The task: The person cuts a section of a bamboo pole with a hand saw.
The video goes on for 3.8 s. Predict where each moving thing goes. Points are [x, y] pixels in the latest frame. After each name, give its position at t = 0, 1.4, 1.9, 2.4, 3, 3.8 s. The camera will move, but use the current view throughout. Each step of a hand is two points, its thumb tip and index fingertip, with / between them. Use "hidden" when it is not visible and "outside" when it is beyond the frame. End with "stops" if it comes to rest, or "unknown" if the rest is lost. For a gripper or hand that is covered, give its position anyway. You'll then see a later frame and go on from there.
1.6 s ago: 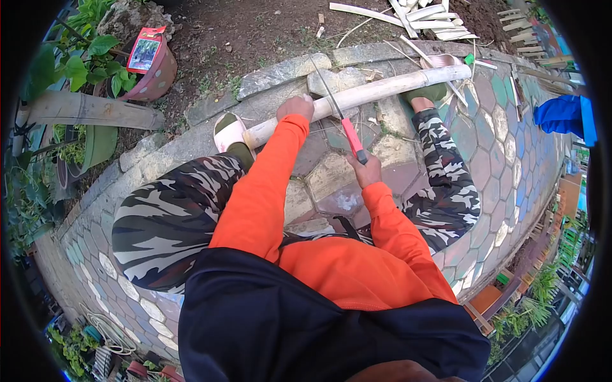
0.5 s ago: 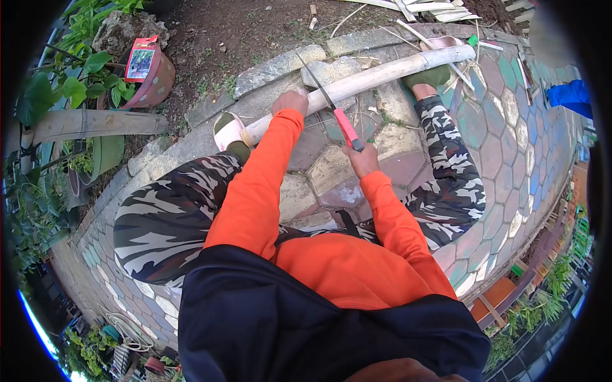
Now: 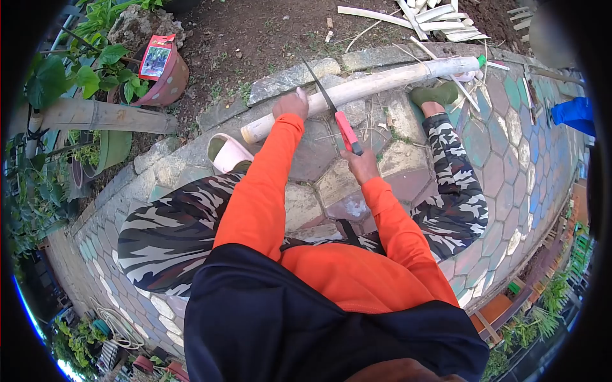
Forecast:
hand saw with red handle: [338, 115] [328, 110] [325, 108] [324, 106] [322, 106] hidden
right hand: [343, 151]/[347, 156] [343, 142]/[352, 144] [345, 144]/[351, 145] [343, 140]/[348, 141] [341, 139]/[347, 141] unknown

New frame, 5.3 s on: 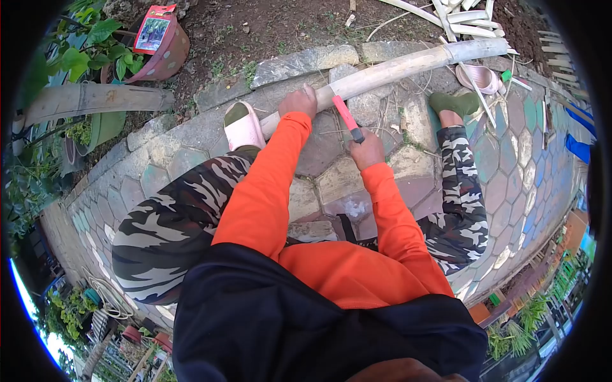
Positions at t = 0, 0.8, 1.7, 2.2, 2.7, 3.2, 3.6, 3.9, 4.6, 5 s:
hand saw with red handle: [337, 98] [344, 112] [331, 89] [331, 89] [342, 109] [332, 89] [333, 92] [338, 100] [335, 92] [334, 92]
long pale bamboo pole: [382, 74] [384, 72] [382, 73] [381, 75] [381, 74] [378, 74] [380, 74] [380, 74] [370, 78] [367, 78]
right hand: [354, 142]/[358, 138] [359, 149]/[362, 149] [349, 132]/[352, 133] [350, 133]/[351, 133] [357, 146]/[359, 146] [348, 130]/[350, 131] [348, 129]/[350, 131] [352, 136]/[352, 136] stops

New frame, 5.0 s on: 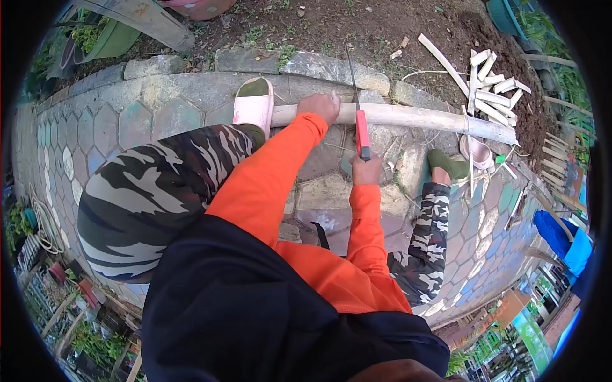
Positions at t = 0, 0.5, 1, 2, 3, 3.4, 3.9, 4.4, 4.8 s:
hand saw with red handle: [360, 113] [360, 128] [360, 128] [359, 111] [366, 119] [364, 123] [365, 131] [365, 119] [365, 117]
long pale bamboo pole: [394, 115] [397, 115] [396, 115] [400, 116] [405, 125] stops
left hand: [335, 94]/[326, 109] [335, 92]/[324, 106] [335, 93]/[325, 107] [337, 94]/[326, 109] [338, 126]/[329, 106] [334, 125]/[333, 109] stops
right hand: [357, 156]/[357, 158] [357, 170]/[357, 168] [358, 166]/[357, 162] [357, 151]/[357, 151] [354, 166]/[356, 166] [357, 172]/[358, 172] [358, 174]/[359, 173] [354, 168]/[357, 170] [359, 165]/[359, 164]

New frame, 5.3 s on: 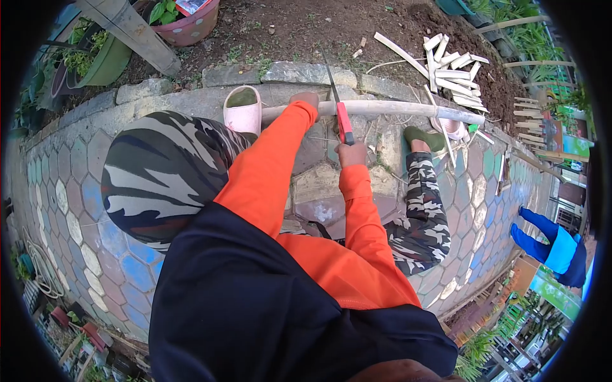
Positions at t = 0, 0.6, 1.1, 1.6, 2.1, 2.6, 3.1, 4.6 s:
hand saw with red handle: [340, 104] [340, 103] [339, 97] [341, 118] [340, 112] [339, 100] [340, 113] [339, 99]

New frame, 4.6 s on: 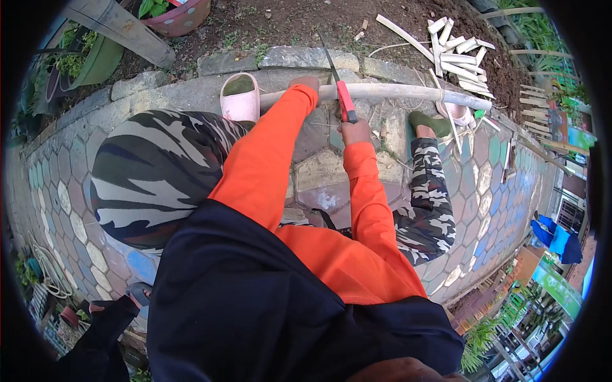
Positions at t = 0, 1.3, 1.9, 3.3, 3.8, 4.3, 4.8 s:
hand saw with red handle: [340, 84] [345, 103] [341, 86] [347, 100] [349, 111] [348, 97] [347, 114]
right hand: [345, 130]/[345, 131] [346, 147]/[351, 149] [345, 130]/[347, 133] [349, 146]/[352, 148] [352, 153]/[353, 156] [349, 141]/[351, 144] [351, 158]/[352, 158]

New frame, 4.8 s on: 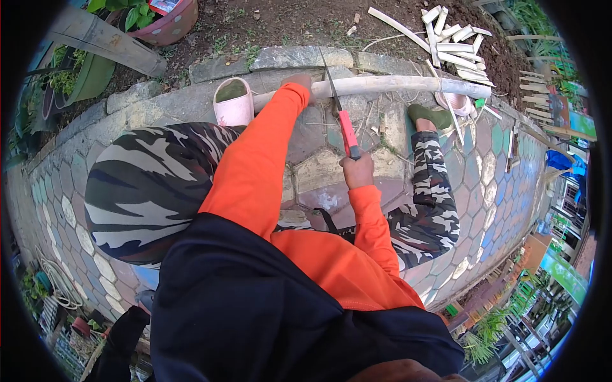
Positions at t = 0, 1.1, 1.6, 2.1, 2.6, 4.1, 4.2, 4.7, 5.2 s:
hand saw with red handle: [342, 113] [347, 113] [343, 108] [333, 80] [337, 90] [335, 83] [334, 80] [340, 99] [348, 100]
right hand: [348, 157]/[350, 158] [351, 163]/[352, 164] [346, 154]/[348, 157] [338, 125]/[340, 127] [342, 138]/[343, 139] [339, 128]/[340, 130] [339, 122]/[341, 125] [339, 140]/[342, 143] [342, 140]/[349, 145]

